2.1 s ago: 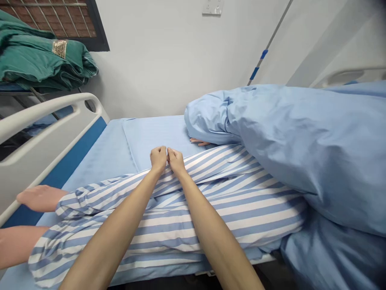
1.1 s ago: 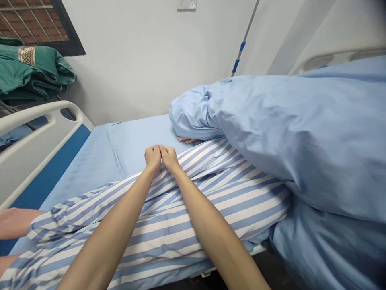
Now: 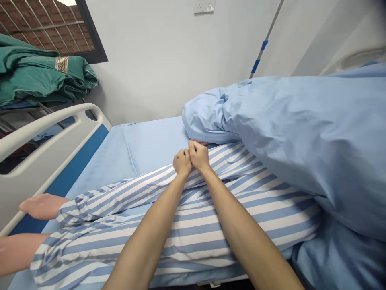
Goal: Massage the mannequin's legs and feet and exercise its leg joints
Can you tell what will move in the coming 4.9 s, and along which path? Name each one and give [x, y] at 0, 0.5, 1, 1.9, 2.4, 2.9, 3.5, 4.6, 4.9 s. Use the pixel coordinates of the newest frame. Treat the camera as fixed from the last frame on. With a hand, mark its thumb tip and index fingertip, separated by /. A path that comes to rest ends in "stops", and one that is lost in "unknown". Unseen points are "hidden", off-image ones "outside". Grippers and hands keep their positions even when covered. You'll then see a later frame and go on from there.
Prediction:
left hand: [187, 151]/[191, 156] [176, 152]/[178, 161] [107, 181]/[104, 190] unknown
right hand: [191, 143]/[190, 152] [202, 142]/[197, 147] [201, 144]/[196, 148] [100, 177]/[103, 187] [102, 175]/[105, 186] [103, 174]/[105, 184] [104, 178]/[107, 188] [110, 172]/[113, 183] [118, 167]/[117, 177]

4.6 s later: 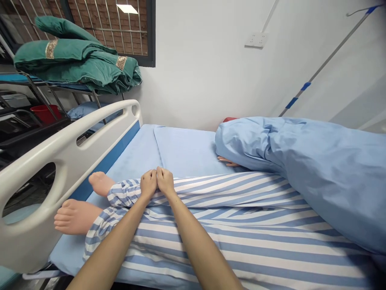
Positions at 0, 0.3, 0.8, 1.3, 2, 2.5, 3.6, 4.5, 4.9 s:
left hand: [155, 170]/[156, 179] [160, 163]/[161, 171] [161, 170]/[162, 178] [166, 165]/[166, 172] [170, 169]/[170, 177] [177, 164]/[178, 172] [192, 164]/[194, 171] [203, 161]/[203, 169] [200, 165]/[201, 173]
right hand: [158, 167]/[156, 177] [165, 164]/[162, 173] [163, 163]/[165, 174] [173, 164]/[171, 174] [175, 162]/[176, 173] [183, 162]/[181, 171] [197, 162]/[193, 170] [208, 161]/[202, 168] [206, 160]/[206, 170]

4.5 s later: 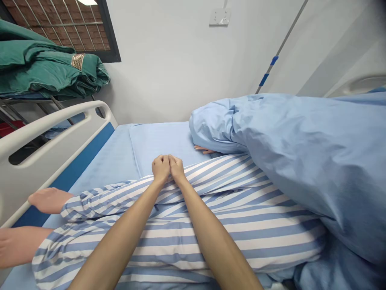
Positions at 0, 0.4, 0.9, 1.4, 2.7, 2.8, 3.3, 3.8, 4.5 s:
left hand: [166, 157]/[167, 165] [165, 161]/[168, 169] [171, 158]/[172, 165] [184, 156]/[187, 164] [189, 164]/[189, 173] [172, 178]/[169, 189] [92, 222]/[85, 237] [94, 222]/[96, 229] [96, 219]/[93, 232]
right hand: [170, 155]/[167, 163] [169, 154]/[170, 165] [182, 153]/[182, 164] [188, 150]/[189, 159] [213, 147]/[206, 153] [212, 147]/[206, 153] [152, 195]/[158, 208] [86, 222]/[89, 239] [97, 218]/[97, 234]

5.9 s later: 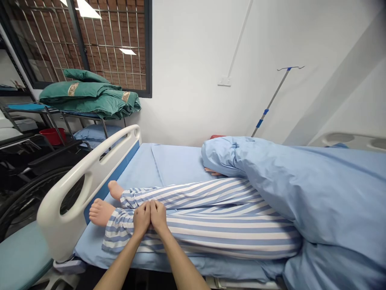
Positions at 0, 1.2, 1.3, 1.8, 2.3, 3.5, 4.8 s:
left hand: [150, 202]/[152, 210] [156, 203]/[158, 211] [156, 203]/[157, 211] [160, 198]/[161, 207] [161, 203]/[160, 212] [168, 203]/[167, 212] [177, 201]/[176, 211]
right hand: [153, 200]/[150, 210] [157, 198]/[155, 209] [158, 200]/[155, 210] [165, 199]/[159, 208] [164, 197]/[162, 209] [172, 202]/[169, 212] [182, 202]/[178, 212]

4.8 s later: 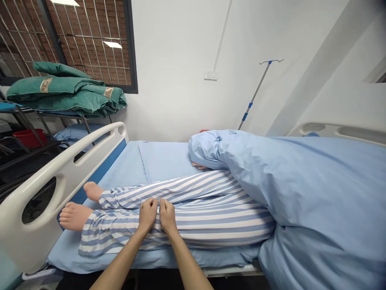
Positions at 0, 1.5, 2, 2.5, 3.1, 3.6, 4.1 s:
left hand: [158, 198]/[156, 208] [168, 199]/[168, 209] [170, 201]/[168, 211] [174, 199]/[174, 208] [187, 194]/[187, 204] [190, 199]/[191, 209] [200, 195]/[200, 206]
right hand: [162, 199]/[158, 208] [171, 194]/[169, 205] [174, 198]/[170, 208] [178, 193]/[175, 203] [191, 197]/[186, 205] [196, 194]/[196, 206] [208, 200]/[204, 209]

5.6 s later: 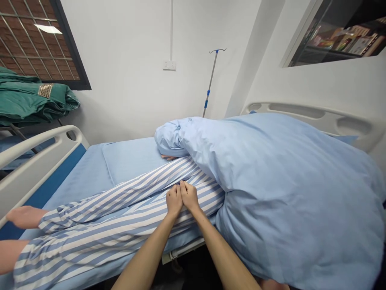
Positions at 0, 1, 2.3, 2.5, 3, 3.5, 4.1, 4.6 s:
left hand: [178, 185]/[182, 193] [188, 182]/[191, 190] [71, 221]/[68, 234] [70, 223]/[71, 233] [70, 224]/[74, 228] unknown
right hand: [181, 181]/[182, 191] [192, 177]/[194, 186] [201, 177]/[202, 186] [199, 177]/[201, 185] [89, 215]/[95, 227] [66, 225]/[64, 237] [72, 215]/[66, 230] [66, 216]/[64, 230]

